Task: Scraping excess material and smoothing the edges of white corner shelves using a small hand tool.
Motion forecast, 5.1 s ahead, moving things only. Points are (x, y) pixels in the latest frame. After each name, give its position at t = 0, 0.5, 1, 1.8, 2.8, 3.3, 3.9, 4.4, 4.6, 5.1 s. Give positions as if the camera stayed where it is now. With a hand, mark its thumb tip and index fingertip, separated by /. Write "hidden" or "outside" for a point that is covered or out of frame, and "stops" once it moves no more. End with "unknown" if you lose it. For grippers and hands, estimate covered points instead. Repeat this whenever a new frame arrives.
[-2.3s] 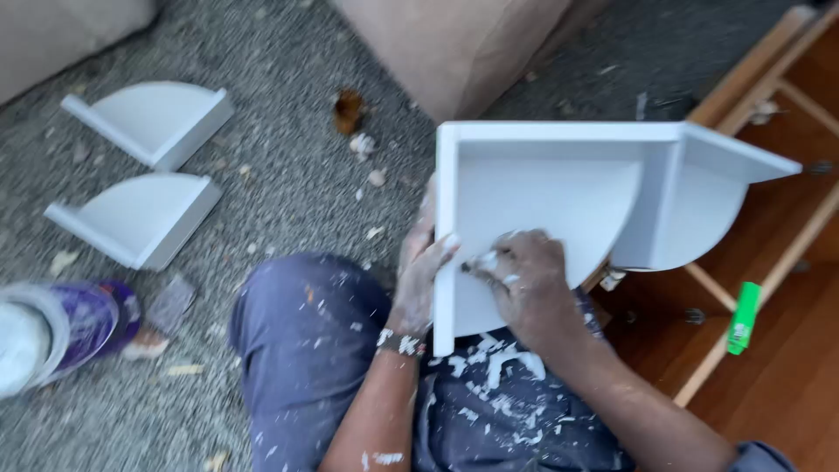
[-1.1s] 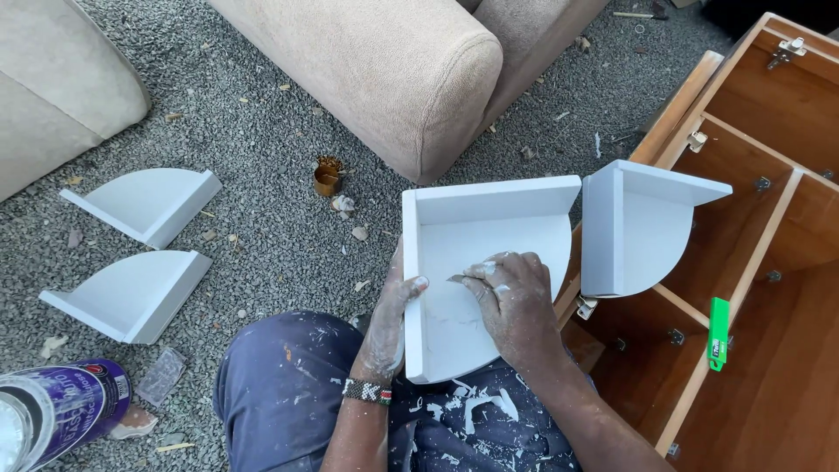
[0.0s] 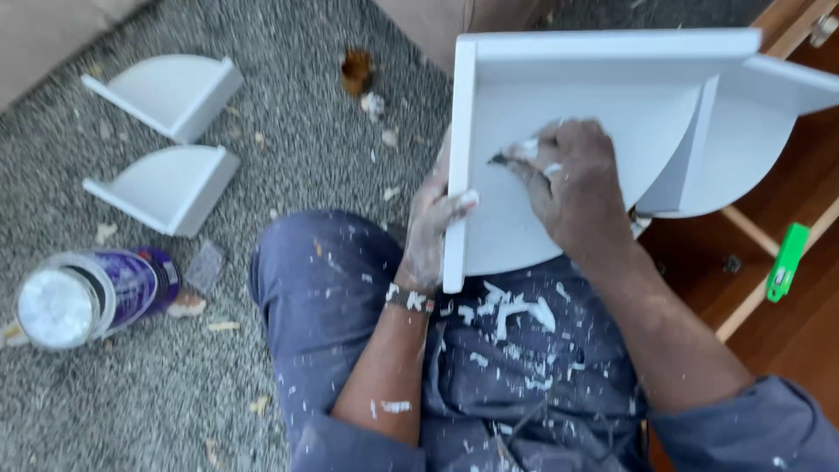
white corner shelf: (570, 131) (572, 124) (558, 123) (560, 120) (560, 115) (559, 118) stops
small metal scraper blade: (503, 159) (491, 196) (480, 214) (491, 196) (502, 197) (488, 190) (481, 209) (479, 229) (482, 247) (506, 190)
left hand: (490, 187)/(472, 142) (475, 192)/(453, 115) (467, 191)/(443, 121) (469, 189)/(444, 119) (469, 189)/(447, 114) (462, 184)/(446, 116) stops
right hand: (508, 170)/(522, 157) (491, 202)/(497, 196) (490, 217)/(490, 212) (502, 199)/(507, 197) (505, 203)/(506, 198) (490, 194)/(492, 190) (497, 213)/(497, 212) (493, 225)/(497, 227) (496, 248)/(501, 247) (528, 183)/(517, 182)

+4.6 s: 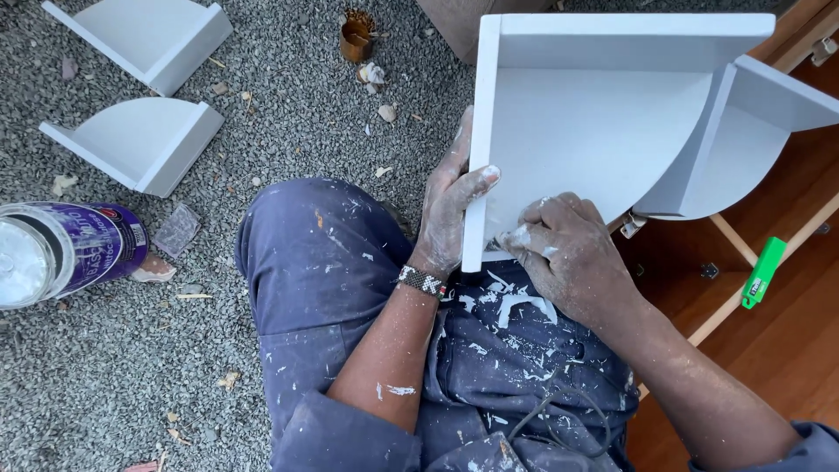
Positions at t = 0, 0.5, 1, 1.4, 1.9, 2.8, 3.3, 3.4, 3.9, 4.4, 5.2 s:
white corner shelf: (587, 121) (588, 122) (587, 124) (587, 121) (579, 134) (589, 139) (594, 138) (598, 142) (596, 147) (590, 140) (564, 130)
small metal scraper blade: (498, 244) (533, 187) (531, 194) (530, 198) (528, 204) (504, 203) (513, 201) (517, 201) (576, 119) (521, 210) (558, 195)
left hand: (491, 172)/(471, 110) (494, 172)/(471, 110) (492, 177)/(471, 112) (492, 175)/(470, 111) (485, 184)/(469, 115) (495, 201)/(485, 129) (497, 206)/(483, 125) (500, 208)/(489, 123) (498, 200)/(481, 120) (500, 200)/(478, 123) (488, 181)/(468, 121)
right hand: (512, 246)/(517, 246) (557, 182)/(542, 181) (501, 214)/(497, 193) (509, 262)/(504, 258) (548, 206)/(542, 200) (502, 225)/(509, 222) (509, 231)/(518, 221) (517, 227)/(526, 213) (591, 128)/(593, 121) (544, 219)/(545, 220) (581, 246)/(582, 247)

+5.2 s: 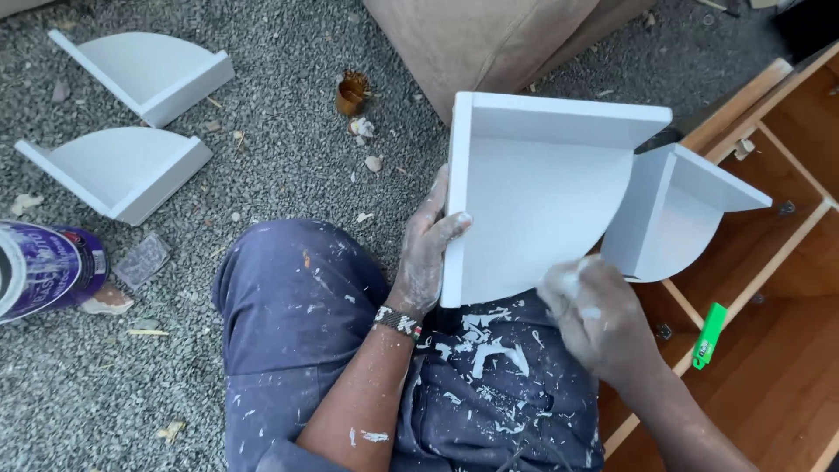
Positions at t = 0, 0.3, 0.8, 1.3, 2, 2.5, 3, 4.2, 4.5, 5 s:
white corner shelf: (535, 186) (534, 190) (511, 215) (417, 275) (425, 246) (427, 263) (434, 260) stops
small metal scraper blade: (527, 243) (541, 238) (560, 188) (445, 289) (555, 218) (521, 231) (513, 234) (518, 233) (521, 236) (531, 247)
left hand: (465, 224)/(451, 170) (467, 223)/(442, 169) (451, 228)/(442, 167) (313, 296)/(342, 263) (471, 264)/(452, 211) (487, 300)/(494, 266) (486, 302)/(494, 278) stops
right hand: (546, 291)/(547, 292) (558, 253)/(557, 220) (576, 197)/(570, 188) (463, 298)/(451, 287) (581, 232)/(584, 215) (560, 247)/(536, 223) (553, 242)/(532, 237) (561, 249)/(541, 239) stops

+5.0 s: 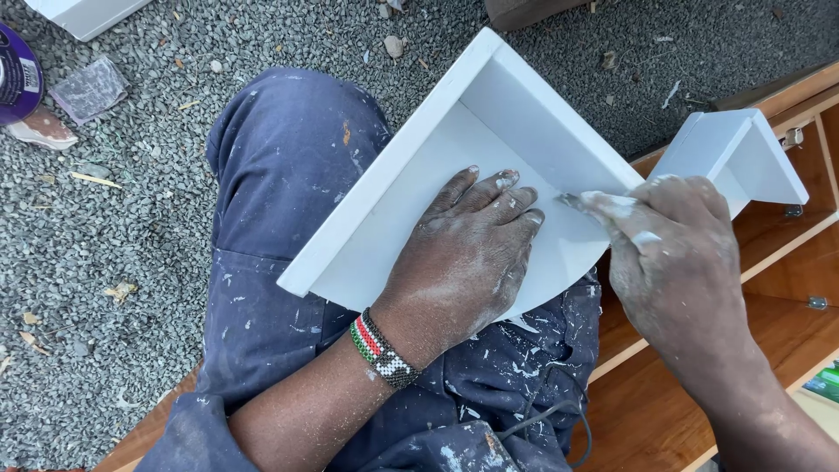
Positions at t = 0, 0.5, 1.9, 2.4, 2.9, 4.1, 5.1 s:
white corner shelf: (469, 186) (476, 181) (468, 182) (466, 195) (512, 214) (610, 167) (621, 156)
small metal scraper blade: (572, 201) (546, 262) (556, 197) (545, 206) (523, 221) (482, 322) (521, 158)
left hand: (519, 248)/(532, 224) (538, 263)/(534, 260) (523, 239)/(520, 229) (526, 317)/(548, 285) (476, 243)/(485, 225) (503, 199)/(506, 103) (511, 165)/(524, 105)
right hand: (605, 218)/(588, 195) (561, 279)/(564, 269) (572, 224)/(577, 210) (565, 235)/(572, 220) (538, 247)/(541, 230) (508, 316)/(503, 309) (534, 170)/(536, 152)

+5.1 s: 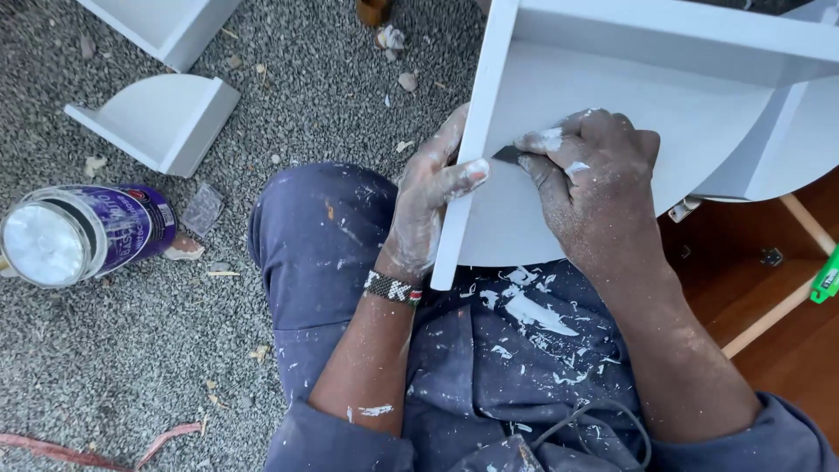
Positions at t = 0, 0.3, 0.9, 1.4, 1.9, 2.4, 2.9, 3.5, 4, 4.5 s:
white corner shelf: (610, 118) (613, 105) (594, 109) (594, 114) (594, 112) (590, 109) (591, 111) (579, 111) (579, 107) (573, 107)
small metal scraper blade: (509, 155) (504, 167) (498, 214) (496, 168) (488, 198) (485, 222) (509, 200) (506, 216) (506, 190) (503, 214)
left hand: (479, 180)/(491, 103) (479, 171)/(488, 101) (478, 156)/(485, 101) (478, 156)/(489, 102) (476, 155)/(491, 111) (474, 153)/(487, 110) (479, 155)/(485, 98) (472, 151)/(486, 112) (474, 153)/(482, 110) (469, 147)/(484, 119)
right hand: (527, 162)/(522, 142) (517, 174)/(519, 158) (518, 223)/(517, 208) (507, 169)/(511, 158) (499, 199)/(503, 194) (499, 221)/(504, 221) (523, 205)/(528, 187) (520, 220)/(522, 217) (520, 196)/(516, 188) (524, 222)/(514, 214)

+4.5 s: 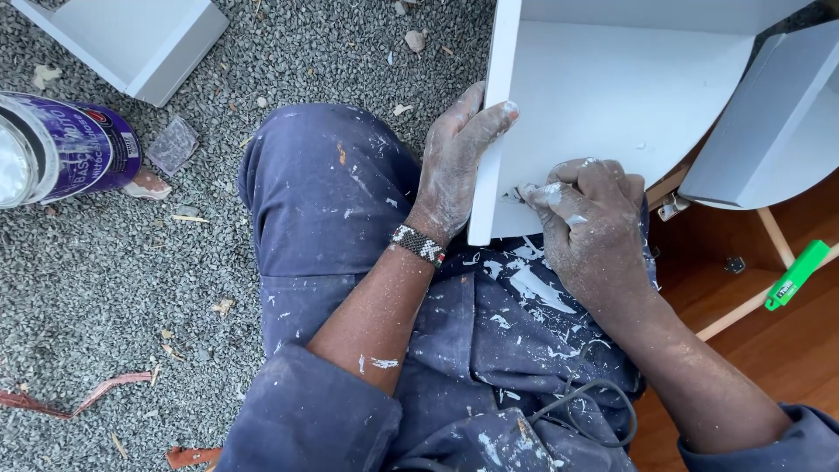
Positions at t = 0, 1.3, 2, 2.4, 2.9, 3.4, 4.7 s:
white corner shelf: (611, 89) (611, 85) (613, 83) (606, 92) (613, 95) (620, 97) (600, 103)
small metal scraper blade: (519, 193) (508, 196) hidden hidden hidden (666, 154) (665, 175)
left hand: (506, 115)/(514, 93) (516, 113)/(494, 83) (516, 119)/(498, 77) (513, 117)/(498, 65) (512, 129)/(501, 61) (512, 134)/(506, 70) (525, 133)/(507, 58)
right hand: (539, 203)/(531, 194) (526, 200)/(528, 206) (524, 242)/(522, 231) (574, 227)/(592, 177) (644, 197)/(596, 191) (684, 173)/(672, 153) (580, 190)/(687, 145)

